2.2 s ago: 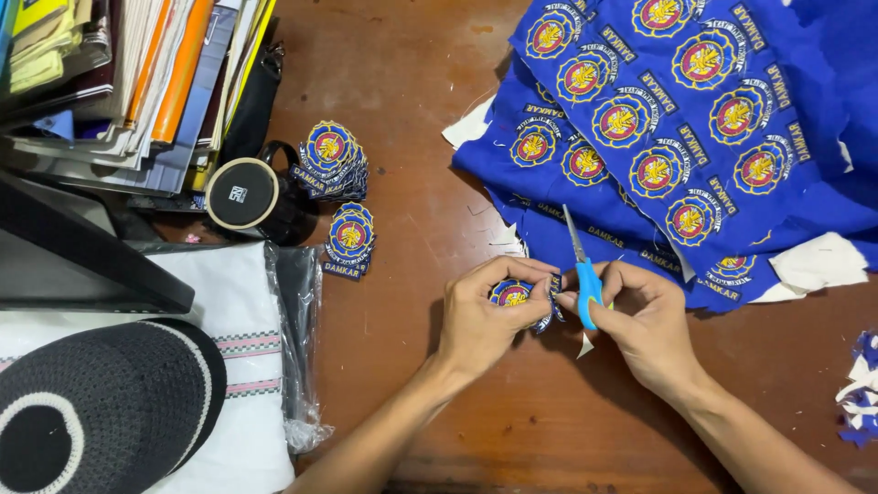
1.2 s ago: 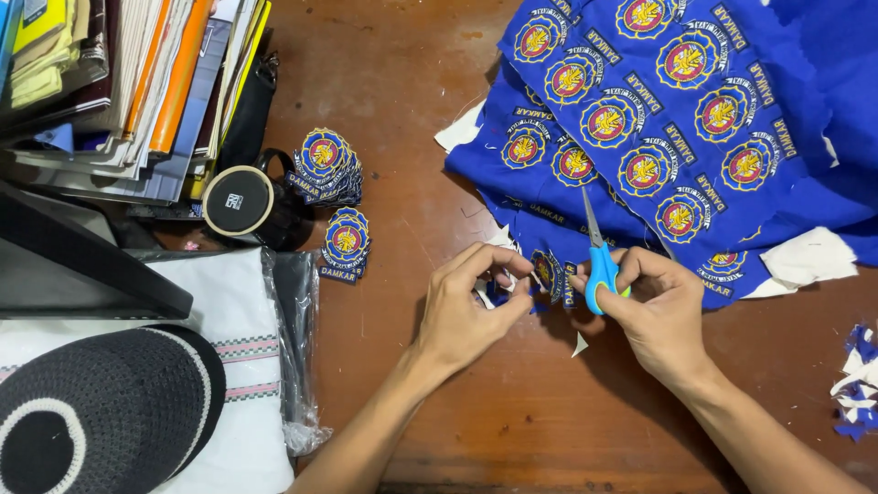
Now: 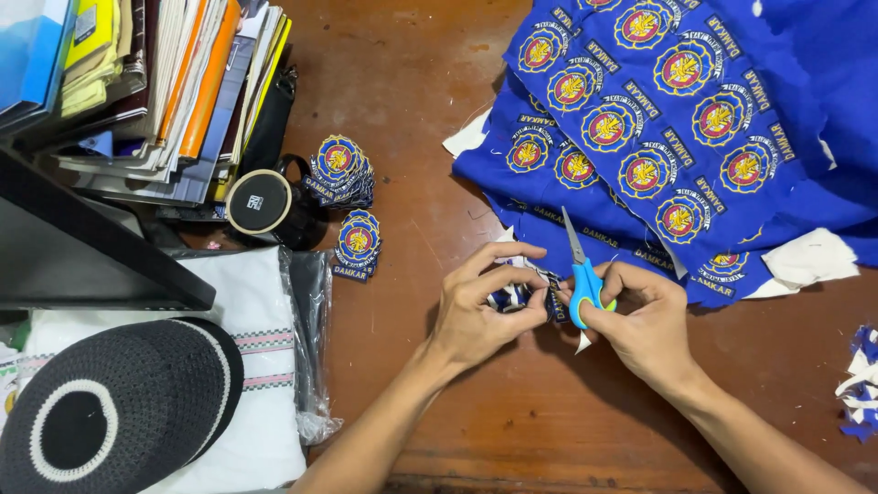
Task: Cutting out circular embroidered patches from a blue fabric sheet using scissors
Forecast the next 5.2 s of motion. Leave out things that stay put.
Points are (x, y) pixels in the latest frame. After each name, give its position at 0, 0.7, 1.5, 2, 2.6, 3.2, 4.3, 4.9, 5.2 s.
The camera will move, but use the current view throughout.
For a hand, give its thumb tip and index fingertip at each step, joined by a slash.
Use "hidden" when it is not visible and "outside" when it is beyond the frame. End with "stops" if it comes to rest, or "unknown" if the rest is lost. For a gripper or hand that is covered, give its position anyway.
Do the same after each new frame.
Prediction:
blue-handled scissors: (582, 270) (598, 267) (557, 303) (558, 302) (555, 304) (581, 269) (575, 274) (589, 279) (603, 272)
embroidered DAMKAR patch: (546, 294) (513, 297) (497, 286) (497, 286) (495, 286) (528, 304) (506, 288) (497, 275) (496, 277)
left hand: (546, 287)/(545, 284) (531, 278)/(524, 265) (504, 264)/(505, 262) (504, 267)/(505, 266) (502, 266)/(503, 263) (533, 288)/(532, 278) (529, 281)/(520, 248) (512, 264)/(508, 242) (512, 265)/(506, 240)
right hand: (573, 306)/(598, 317) (573, 296)/(604, 329) (567, 336)/(588, 363) (567, 331)/(590, 363) (562, 339)/(591, 366) (559, 300)/(599, 322) (556, 311)/(583, 325) (601, 307)/(628, 304) (610, 298)/(635, 294)

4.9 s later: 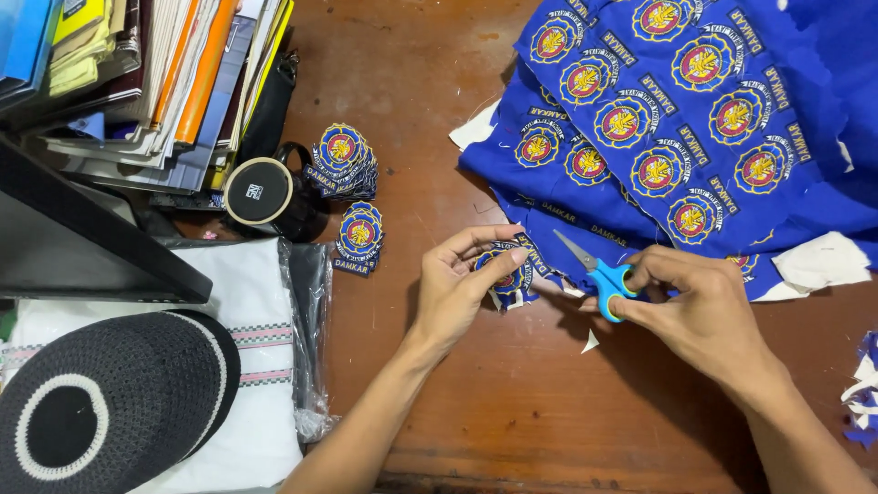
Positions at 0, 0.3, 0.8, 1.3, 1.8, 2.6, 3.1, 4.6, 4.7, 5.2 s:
blue-handled scissors: (601, 273) (615, 265) (579, 275) (561, 280) (566, 275) (563, 291) (563, 294) (554, 296) stops
embroidered DAMKAR patch: (508, 266) (507, 268) (485, 258) (506, 268) (513, 265) (521, 254) (523, 258) (513, 267) (514, 267) (524, 272)
left hand: (524, 255)/(519, 233) (524, 257)/(518, 231) (510, 245)/(505, 230) (514, 250)/(511, 228) (505, 251)/(513, 228) (513, 237)/(510, 223) (516, 239)/(510, 223) (502, 243)/(503, 219) (502, 243)/(501, 219) (502, 239)/(494, 218)
right hand: (612, 301)/(641, 299) (621, 293)/(648, 289) (586, 307)/(588, 297) (571, 310)/(602, 301) (580, 304)/(611, 297) (562, 326)/(575, 338) (567, 327)/(575, 347) (557, 331)/(575, 338) (555, 330)/(573, 338) (545, 335)/(561, 338)

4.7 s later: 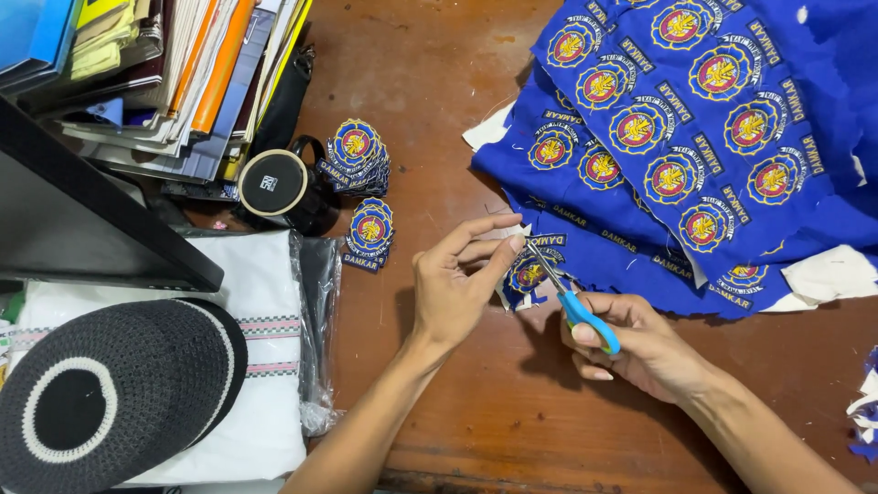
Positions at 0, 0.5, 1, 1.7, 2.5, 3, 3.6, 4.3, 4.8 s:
left hand: (519, 243)/(519, 219) (519, 239)/(511, 219) (520, 242)/(510, 221) (519, 239)/(507, 226) (512, 252)/(510, 244) (514, 253)/(507, 246) (516, 247)/(505, 235) (516, 240)/(505, 224) (521, 248)/(516, 237)
right hand: (568, 332)/(585, 341) (560, 337)/(575, 340) (559, 338)/(570, 338) (552, 338)/(559, 333) (566, 342)/(564, 343) (568, 338)/(600, 343) (573, 326)/(593, 333) (572, 340)/(595, 350) (571, 339)/(595, 350)

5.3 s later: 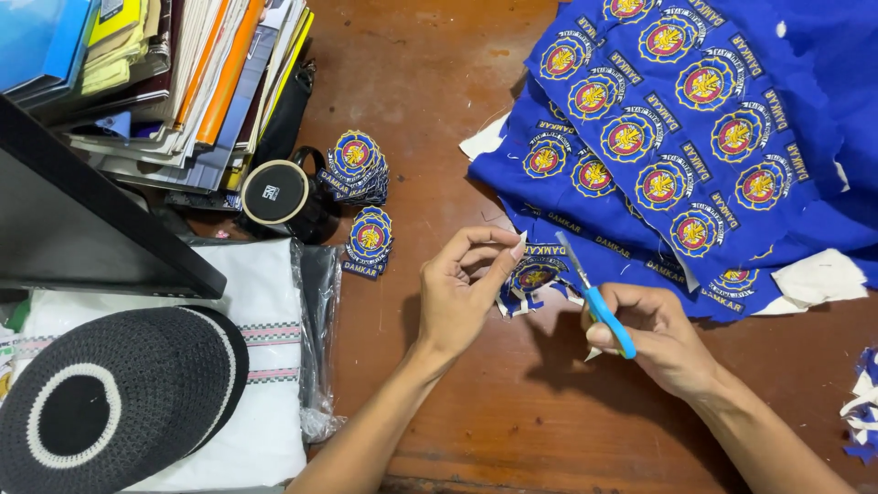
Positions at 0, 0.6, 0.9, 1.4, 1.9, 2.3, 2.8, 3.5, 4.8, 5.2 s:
blue-handled scissors: (591, 292) (615, 265) (608, 268) (602, 269) (606, 268) (610, 267) (633, 251) (613, 261) (624, 263) (584, 299)
embroidered DAMKAR patch: (536, 272) (578, 297) (576, 292) (578, 302) (580, 301) (580, 302) (590, 298) (573, 318) (560, 296) (530, 271)
left hand: (518, 250)/(515, 238) (574, 292)/(583, 278) (579, 294)/(583, 281) (577, 293)/(580, 286) (573, 287)/(576, 287) (572, 290)/(571, 289) (535, 271)/(536, 282) (574, 293)/(569, 267) (560, 282)/(554, 256) (534, 257)/(525, 231)
right hand: (582, 331)/(602, 338) (596, 303)/(631, 305) (596, 308)/(631, 306) (591, 309)/(624, 309) (588, 306)/(619, 308) (590, 303)/(620, 304) (605, 287)/(638, 292) (593, 291)/(627, 299) (600, 300)/(629, 311) (590, 340)/(606, 353)

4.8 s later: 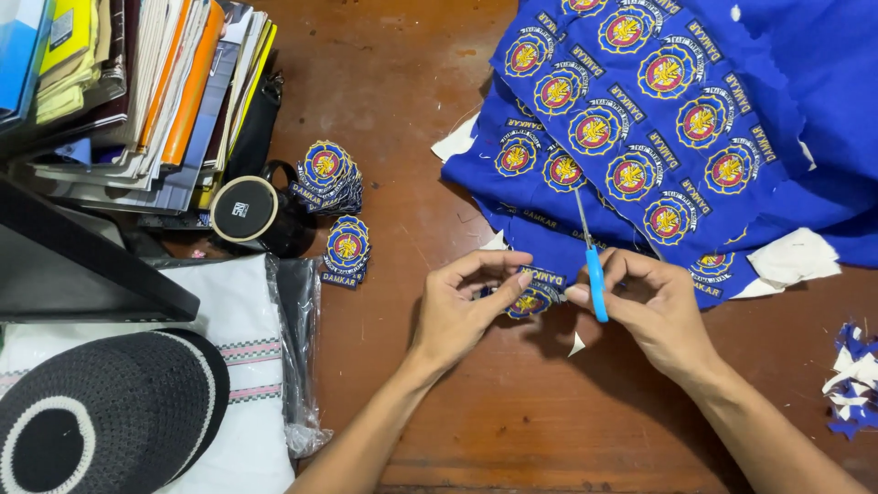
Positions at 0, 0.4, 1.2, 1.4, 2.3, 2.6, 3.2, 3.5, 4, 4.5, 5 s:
blue-handled scissors: (593, 258) (556, 297) (563, 295) (556, 299) (555, 300) (554, 300) (554, 300) (551, 300) (545, 296) (540, 295) (535, 293)
embroidered DAMKAR patch: (532, 295) (501, 272) (485, 275) (491, 272) (491, 273) (490, 275) (487, 275) (488, 273) (494, 281) stops
left hand: (531, 281)/(524, 256) (503, 258)/(493, 233) (491, 254)/(491, 235) (501, 260)/(490, 230) (507, 265)/(500, 246) (501, 264)/(500, 251) (499, 265)/(501, 252) (498, 266)/(503, 254) (496, 264)/(497, 252) (495, 255)/(493, 245) (498, 250)/(497, 245)
right hand: (571, 296)/(600, 306) (563, 337)/(581, 349) (572, 332)/(581, 349) (564, 334)/(575, 351) (561, 336)/(578, 353) (560, 337)/(578, 351) (561, 334)/(576, 351) (557, 333)/(575, 348) (548, 331)/(568, 341) (540, 332)/(555, 336) (534, 330)/(544, 331)

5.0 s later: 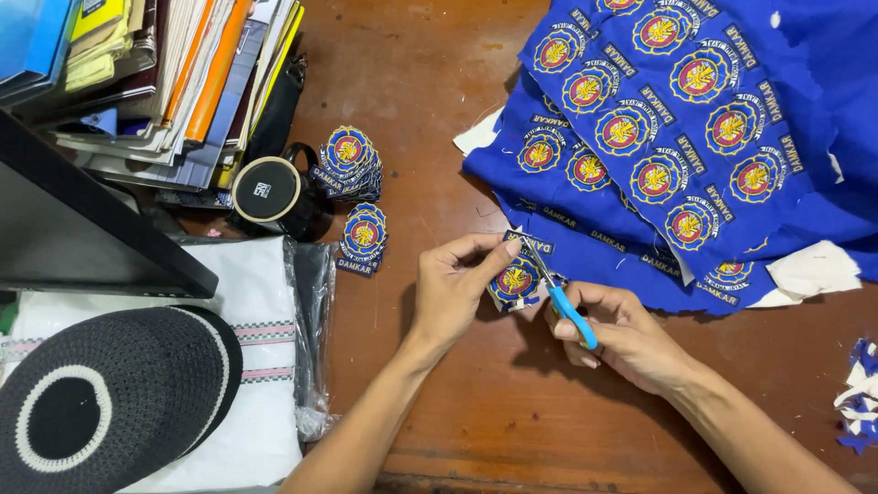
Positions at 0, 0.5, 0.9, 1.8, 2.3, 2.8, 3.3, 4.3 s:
blue-handled scissors: (556, 291) (552, 297) (551, 297) (554, 302) (576, 284) (608, 257) (604, 267) (600, 268)
embroidered DAMKAR patch: (517, 276) (516, 273) (515, 275) (526, 276) (524, 281) (560, 307) (570, 296) (559, 311)
left hand: (522, 245)/(521, 240) (516, 249)/(513, 244) (513, 245)/(513, 246) (516, 253)/(523, 249) (512, 254)/(519, 250) (564, 278)/(567, 265) (573, 288)/(573, 277) (561, 290)/(561, 280)
right hand: (553, 328)/(562, 330) (546, 331)/(556, 331) (545, 332)/(552, 327) (561, 335)/(556, 345) (564, 320)/(581, 327) (579, 286)/(613, 305) (586, 301)/(616, 312) (586, 303)/(614, 310)

